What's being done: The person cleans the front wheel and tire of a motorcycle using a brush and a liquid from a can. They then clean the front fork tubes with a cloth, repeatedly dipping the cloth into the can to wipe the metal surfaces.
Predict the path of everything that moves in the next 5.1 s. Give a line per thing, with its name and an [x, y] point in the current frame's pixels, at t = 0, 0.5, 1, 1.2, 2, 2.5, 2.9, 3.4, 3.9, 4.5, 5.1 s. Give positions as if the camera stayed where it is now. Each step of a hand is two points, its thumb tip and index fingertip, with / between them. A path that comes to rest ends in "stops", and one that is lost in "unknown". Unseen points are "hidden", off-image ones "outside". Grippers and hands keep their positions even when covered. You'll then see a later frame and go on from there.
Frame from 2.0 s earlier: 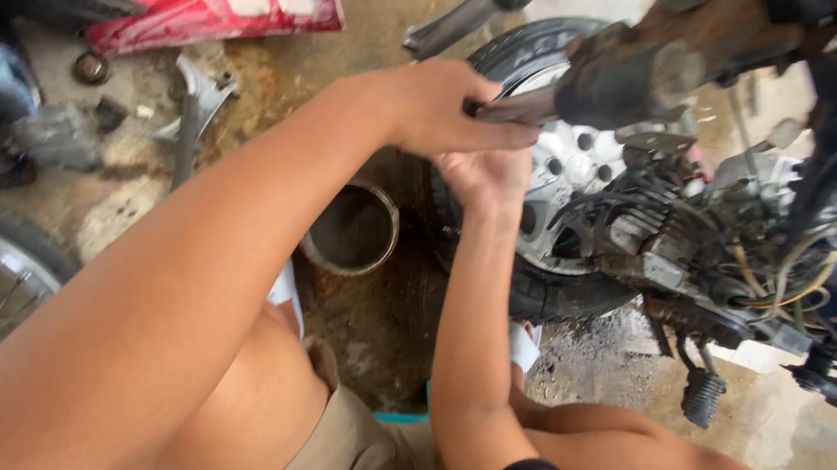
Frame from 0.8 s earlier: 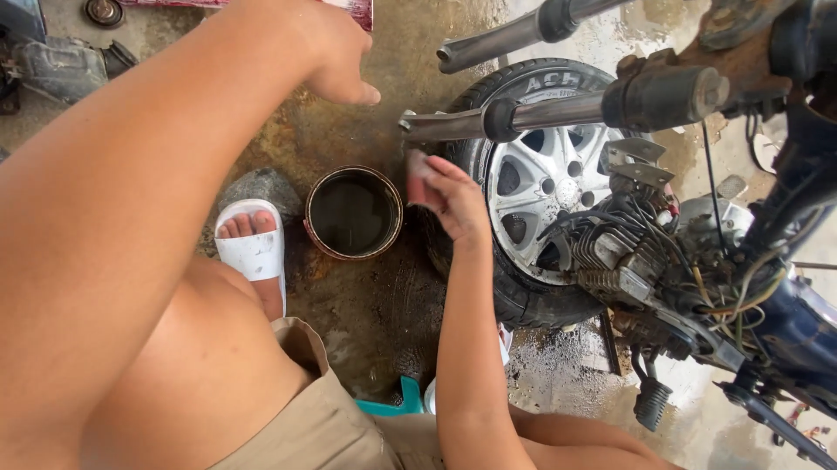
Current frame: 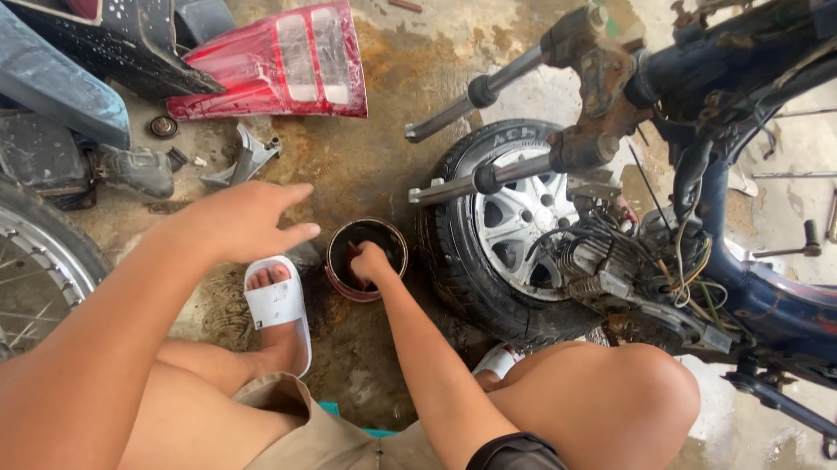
reddish-brown folded sandpaper: [354, 255] [391, 254] [435, 254] [446, 249] [412, 245] [397, 183] [424, 160] [417, 147] [410, 151] [462, 132] [445, 133]
motorcycle front fork: [487, 179] [487, 179] [470, 149] [457, 131] [464, 143] [464, 143] [464, 143] [460, 131] [462, 132] [472, 136] [469, 133]
left hand: [313, 229]/[307, 192] [539, 200]/[515, 142] [486, 164]/[485, 160] [480, 137]/[486, 122] [409, 215]/[416, 232] [400, 192]/[400, 174] [429, 192]/[420, 160] [420, 177]/[414, 168] [404, 172]/[401, 158] [460, 148]/[462, 132] [441, 143]/[447, 131]
right hand: [355, 262]/[356, 250] [394, 256]/[400, 249] [429, 248]/[432, 251] [443, 239]/[441, 241] [412, 237]/[413, 233] [497, 158]/[517, 137] [489, 149]/[503, 124] [476, 91]/[461, 111] [476, 95]/[464, 119] [489, 93]/[472, 116] [489, 96]/[459, 107]

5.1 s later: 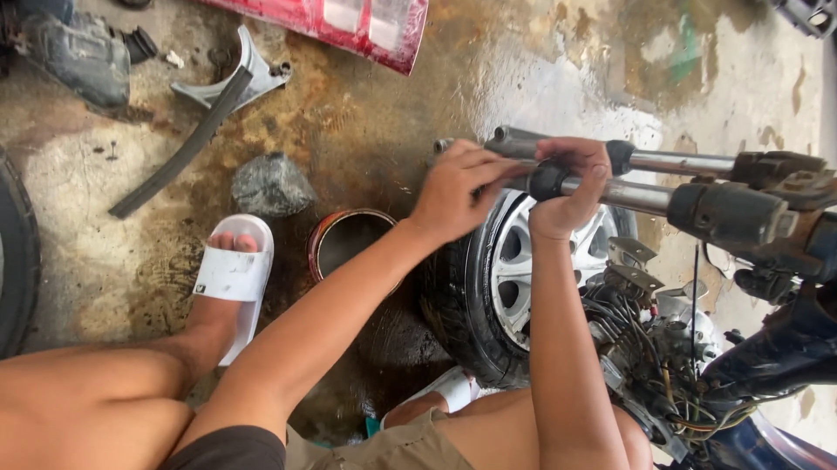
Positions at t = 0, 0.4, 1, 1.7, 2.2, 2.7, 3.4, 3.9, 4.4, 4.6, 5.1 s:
reddish-brown folded sandpaper: [518, 168] [528, 169] [481, 159] [481, 164] [509, 170] [496, 166] [485, 160] [473, 171] [464, 155] [454, 141] [452, 137]
left hand: [508, 177]/[522, 167] [519, 175]/[534, 174] [482, 159]/[491, 158] [484, 166]/[495, 163] [518, 168]/[532, 170] [507, 172]/[517, 163] [494, 162]/[507, 155] [481, 174]/[495, 162] [490, 201]/[513, 164] [453, 190]/[485, 142] [452, 164]/[486, 146]
right hand: [607, 163]/[553, 148] [602, 168]/[561, 143] [607, 164]/[568, 135] [605, 168]/[565, 138] [601, 168]/[567, 137] [596, 169]/[564, 141] [606, 167]/[569, 136] [605, 168]/[567, 133] [607, 170]/[569, 133] [606, 171]/[570, 135] [603, 169]/[565, 139]

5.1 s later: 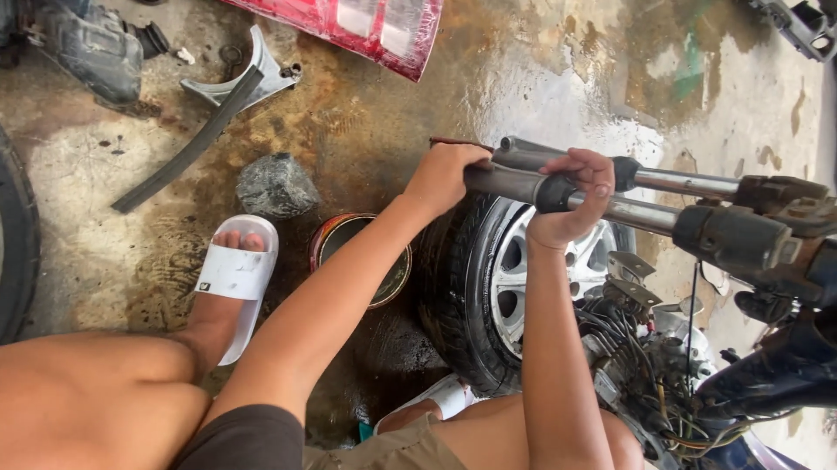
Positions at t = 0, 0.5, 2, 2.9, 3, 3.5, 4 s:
reddish-brown folded sandpaper: [460, 145] [446, 151] [444, 154] [452, 145] [432, 141] [452, 157] [456, 153]
left hand: [458, 172]/[494, 156] [429, 156]/[455, 145] [447, 163]/[446, 154] [447, 159]/[459, 162] [423, 149]/[438, 136] [434, 170]/[450, 160] [453, 166]/[469, 146]

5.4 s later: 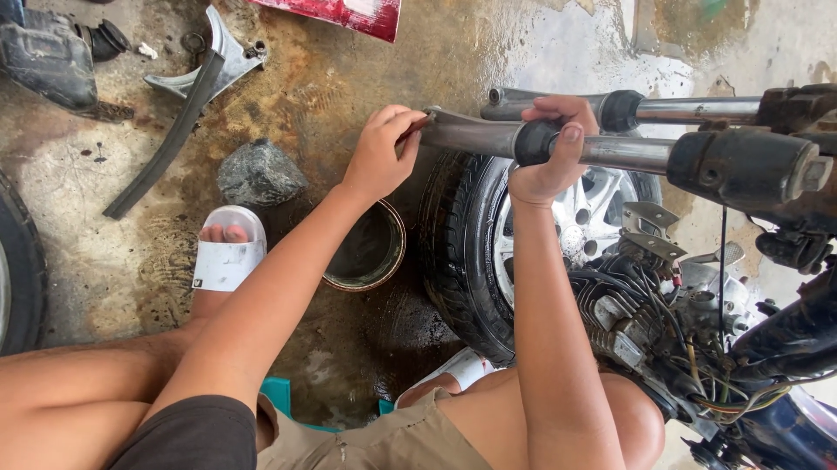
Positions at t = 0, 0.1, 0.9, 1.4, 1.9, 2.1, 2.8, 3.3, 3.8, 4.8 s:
reddish-brown folded sandpaper: [420, 123] [421, 117] [427, 114] [433, 123] [435, 129] [427, 121] [430, 131] [419, 135] [372, 255] [409, 155]
motorcycle front fork: [535, 142] [534, 146] [538, 141] [536, 141] [534, 141] [533, 140] [534, 139] [531, 141] [534, 141] [530, 166]
left hand: [417, 133]/[426, 117] [415, 122]/[430, 113] [403, 122]/[428, 108] [421, 139]/[432, 108] [417, 142]/[438, 114] [403, 138]/[426, 111] [429, 152]/[437, 118] [408, 159]/[413, 126] [351, 258]/[361, 263] [400, 168]/[417, 151]
right hand: [579, 128]/[538, 106] [578, 124]/[536, 106] [580, 127]/[540, 106] [579, 127]/[541, 106] [577, 127]/[540, 107] [578, 125]/[541, 106] [579, 122]/[541, 106] [559, 115]/[528, 107] [554, 109]/[532, 107] [544, 138]/[538, 136]

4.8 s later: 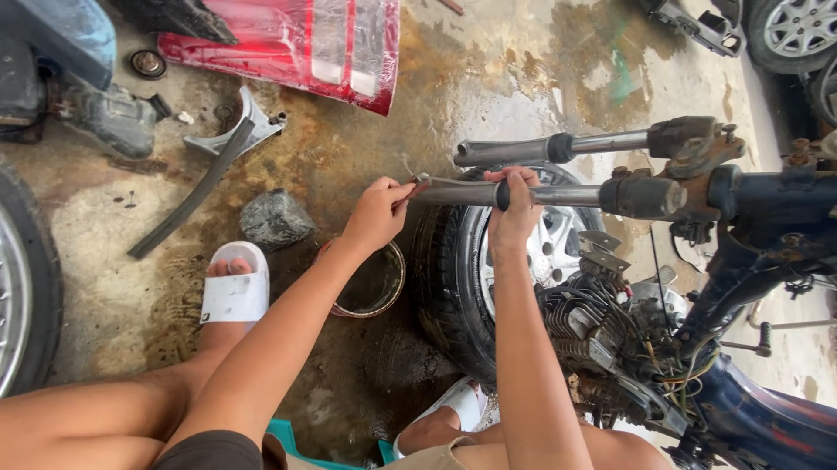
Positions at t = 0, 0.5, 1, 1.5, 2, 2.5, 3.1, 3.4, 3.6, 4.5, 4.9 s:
reddish-brown folded sandpaper: [409, 192] [411, 186] [415, 182] [427, 180] [406, 159] [421, 181] [403, 160] [422, 169] stops
motorcycle front fork: [505, 195] [497, 190] [499, 182] [498, 182] [499, 181] [501, 177] stops
left hand: [403, 202]/[415, 189] [398, 196]/[414, 179] [414, 191]/[417, 170] [418, 189]/[431, 171] [398, 171]/[410, 152] [414, 192]/[425, 168] [410, 172]/[409, 162] [413, 179]/[417, 167] [417, 174]/[415, 169] [442, 177]/[422, 161] [439, 178]/[420, 153]
right hand: [513, 173]/[508, 173] [506, 165]/[500, 168] [513, 156]/[505, 164] stops

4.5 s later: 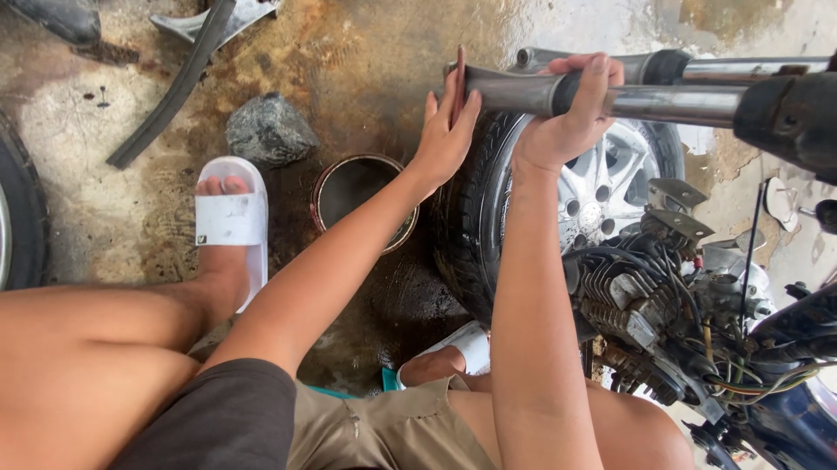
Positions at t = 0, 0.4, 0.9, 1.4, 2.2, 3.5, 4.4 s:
reddish-brown folded sandpaper: [459, 84] [459, 83] [454, 90] [458, 76] [460, 85] [406, 72] [453, 55]
left hand: [479, 92]/[457, 65] [475, 93]/[454, 53] [473, 98]/[460, 58] [479, 86]/[459, 56] [476, 94]/[457, 70] [396, 82]/[404, 69] [435, 104]/[445, 55]

